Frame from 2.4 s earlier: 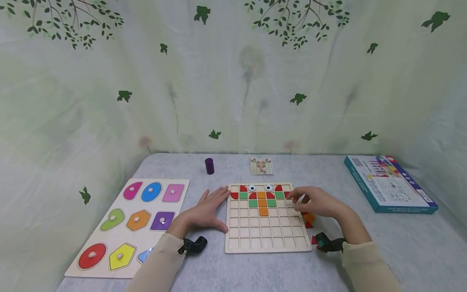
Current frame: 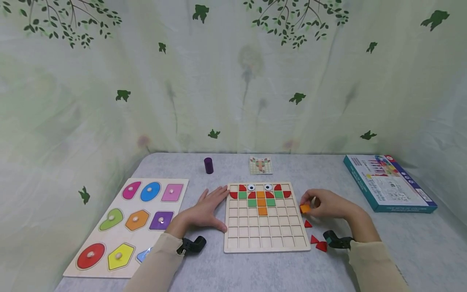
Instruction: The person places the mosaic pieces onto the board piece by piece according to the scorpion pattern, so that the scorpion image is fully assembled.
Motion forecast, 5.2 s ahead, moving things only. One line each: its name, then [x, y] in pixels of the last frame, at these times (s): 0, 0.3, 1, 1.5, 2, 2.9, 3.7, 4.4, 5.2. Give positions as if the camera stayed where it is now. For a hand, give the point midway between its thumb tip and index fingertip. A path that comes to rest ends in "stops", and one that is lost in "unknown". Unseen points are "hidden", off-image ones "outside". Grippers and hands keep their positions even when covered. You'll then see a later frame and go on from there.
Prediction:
orange square tile: [305, 208] [300, 205] [281, 207] [271, 215] [264, 219] stops
right hand: [296, 210] [290, 207] [273, 208] [262, 216] [257, 221] [262, 213] [288, 204] [294, 209] [292, 205]

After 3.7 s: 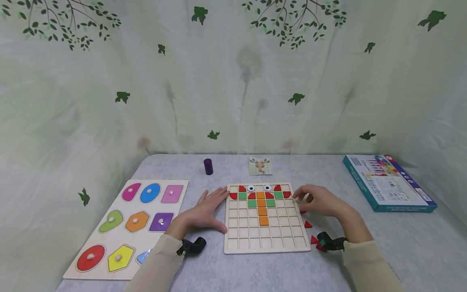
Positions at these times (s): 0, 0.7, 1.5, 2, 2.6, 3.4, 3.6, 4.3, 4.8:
red quarter-circle tile: hidden [304, 209] [301, 207] [292, 202] [277, 205] [256, 210] stops
right hand: [288, 204] [294, 210] [292, 205] [284, 201] [271, 206] [250, 211] [248, 212] [248, 212] [254, 209]

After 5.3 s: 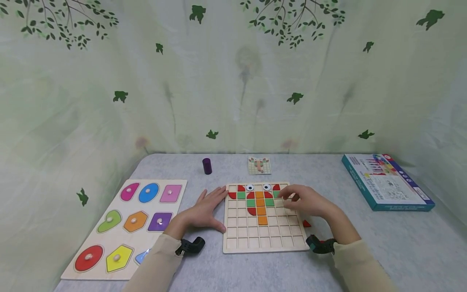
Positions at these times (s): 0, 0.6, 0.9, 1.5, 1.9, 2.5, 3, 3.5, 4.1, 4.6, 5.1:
red quarter-circle tile: [330, 206] [330, 206] [330, 206] [328, 206] [324, 203] [317, 199] [304, 199] [292, 201] [276, 208] [273, 208] [271, 210]
right hand: [274, 202] [301, 197] [313, 199] [316, 207] [314, 205] [306, 202] [296, 198] [284, 200] [268, 208] [266, 207] [265, 209]

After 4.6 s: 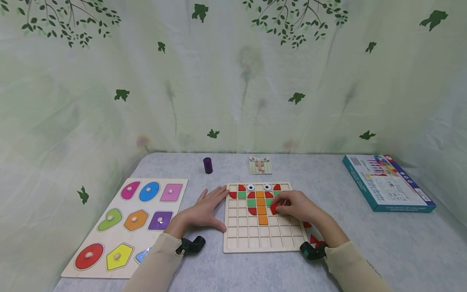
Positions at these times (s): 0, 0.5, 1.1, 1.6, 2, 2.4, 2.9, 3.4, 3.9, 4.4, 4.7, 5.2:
red quarter-circle tile: [321, 246] [321, 246] [321, 246] [321, 246] [321, 246] [321, 246] [321, 246] [318, 236] [317, 221] [315, 217] [307, 211] [291, 210]
red triangle tile: [313, 239] [313, 239] [313, 239] [313, 239] [313, 239] [313, 239] [313, 239] [310, 233] stops
right hand: [267, 207] [265, 209] [264, 209] [271, 208] [288, 210] [295, 217] [306, 231] [306, 228] [307, 220] [304, 219] [296, 212] [280, 209]

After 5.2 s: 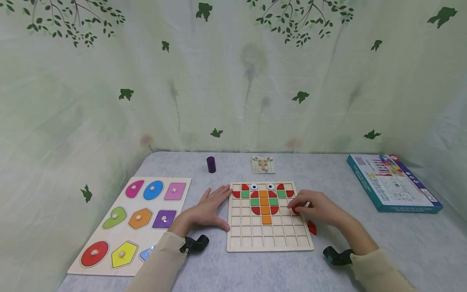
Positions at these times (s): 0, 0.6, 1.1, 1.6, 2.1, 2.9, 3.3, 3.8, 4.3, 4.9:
red quarter-circle tile: [295, 209] [279, 217] [271, 226] [269, 228] stops
right hand: [284, 208] [268, 216] [262, 224] [260, 226] [260, 228] [278, 217] [297, 219] [303, 223] [303, 223] [297, 217]

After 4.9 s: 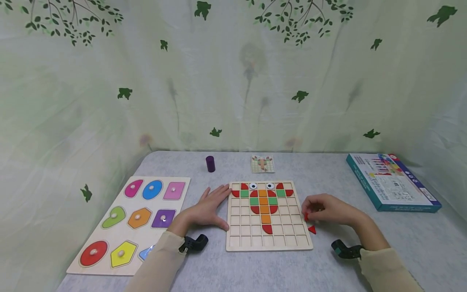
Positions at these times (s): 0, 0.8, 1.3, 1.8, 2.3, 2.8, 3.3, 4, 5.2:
red triangle tile: [307, 217] [291, 217] [281, 227] [277, 230] stops
red triangle tile: [312, 230] [312, 230] [312, 230] [312, 230] [312, 230] [312, 230] [312, 229] [311, 221] [293, 225]
right hand: [296, 216] [282, 217] [273, 227] [269, 231] [271, 227] [287, 223] [303, 227] [303, 222] [283, 225]

